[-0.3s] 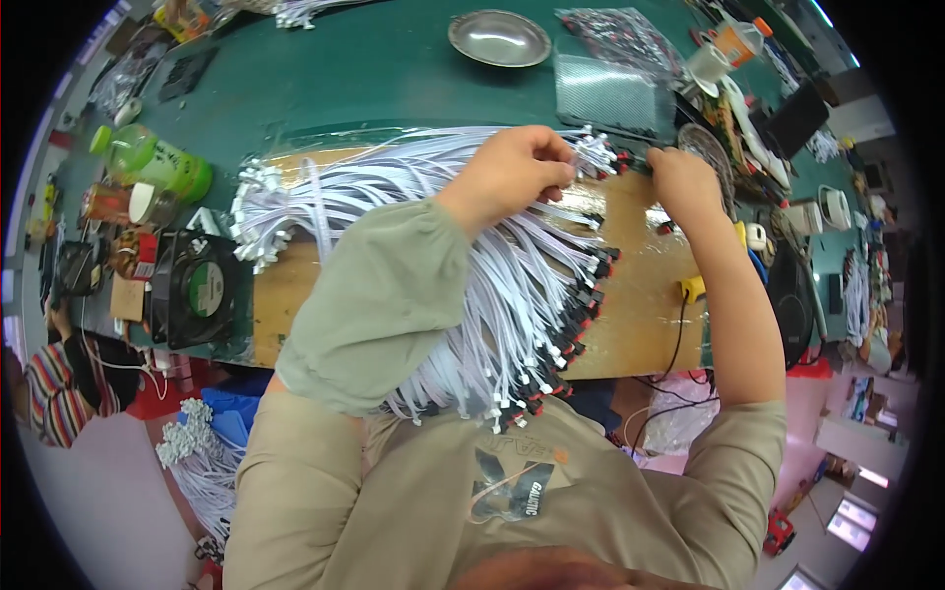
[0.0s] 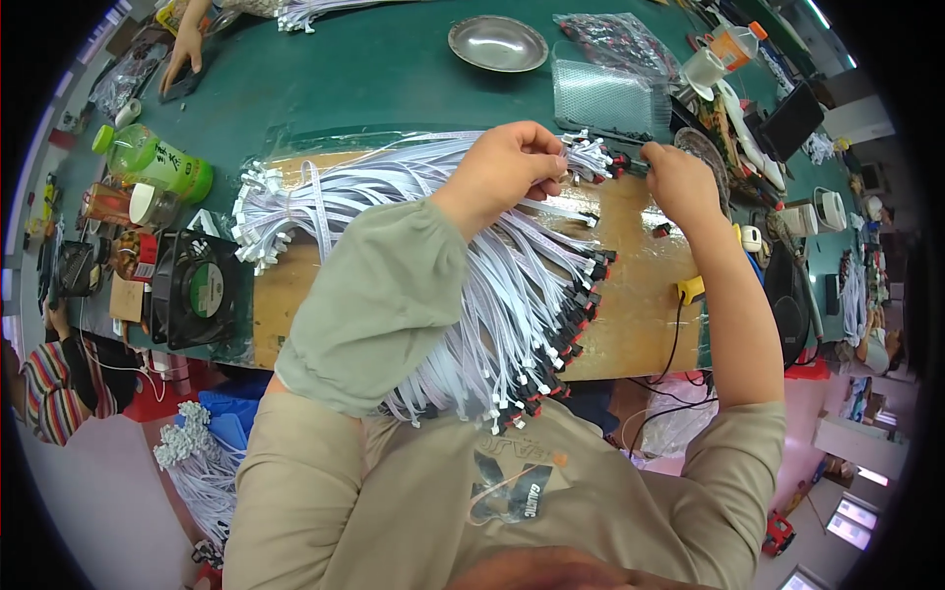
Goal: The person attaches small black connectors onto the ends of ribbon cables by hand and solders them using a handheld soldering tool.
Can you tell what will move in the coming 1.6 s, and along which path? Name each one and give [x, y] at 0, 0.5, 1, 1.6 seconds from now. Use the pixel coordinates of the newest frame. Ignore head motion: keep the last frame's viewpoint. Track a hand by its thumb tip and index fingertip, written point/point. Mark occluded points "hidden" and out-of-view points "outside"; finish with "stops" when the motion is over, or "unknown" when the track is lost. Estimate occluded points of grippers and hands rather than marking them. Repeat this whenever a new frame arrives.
small black connector: [639, 167] [584, 140] [571, 149] hidden
right hand: [657, 171]/[654, 166] [596, 139]/[589, 129] [583, 150]/[579, 141] [596, 153]/[591, 142]

